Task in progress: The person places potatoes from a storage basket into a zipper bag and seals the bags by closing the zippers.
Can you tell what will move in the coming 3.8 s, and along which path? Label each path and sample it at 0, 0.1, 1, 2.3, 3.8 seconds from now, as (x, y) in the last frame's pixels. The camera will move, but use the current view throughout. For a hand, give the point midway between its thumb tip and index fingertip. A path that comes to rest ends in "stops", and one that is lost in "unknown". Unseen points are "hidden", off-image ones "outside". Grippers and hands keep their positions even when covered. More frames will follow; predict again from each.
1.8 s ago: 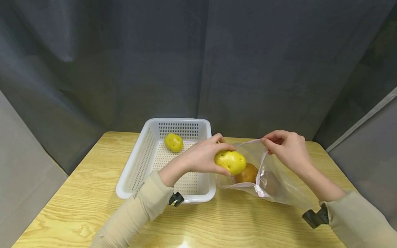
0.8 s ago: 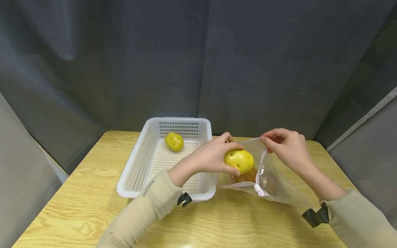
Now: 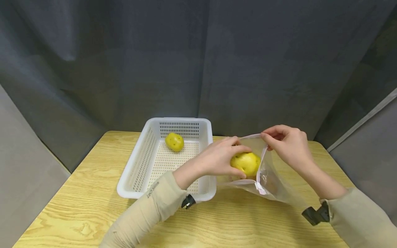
left hand: (253, 163) (254, 163) (255, 162) (254, 160) (229, 147)
right hand: (266, 135) (265, 135) (264, 137) (260, 138) (259, 141)

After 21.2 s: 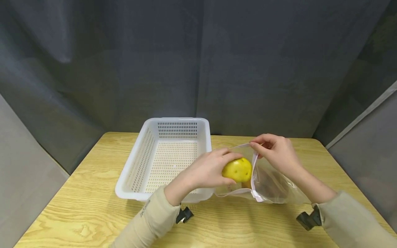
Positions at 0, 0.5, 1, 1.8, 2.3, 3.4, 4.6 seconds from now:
yellow potato: (237, 170) (241, 174) (243, 177) (243, 183) (239, 184) (236, 191) (236, 191)
left hand: (244, 168) (248, 171) (250, 173) (253, 180) (247, 181) (226, 166) (229, 168)
right hand: (255, 145) (256, 145) (256, 144) (256, 144) (255, 147) (255, 148) (258, 157)

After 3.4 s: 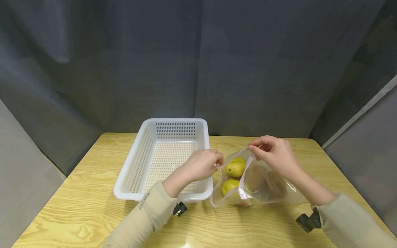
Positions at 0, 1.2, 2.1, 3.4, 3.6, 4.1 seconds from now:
right hand: (253, 148) (256, 156) (250, 193) (254, 196) (256, 192) (268, 186)

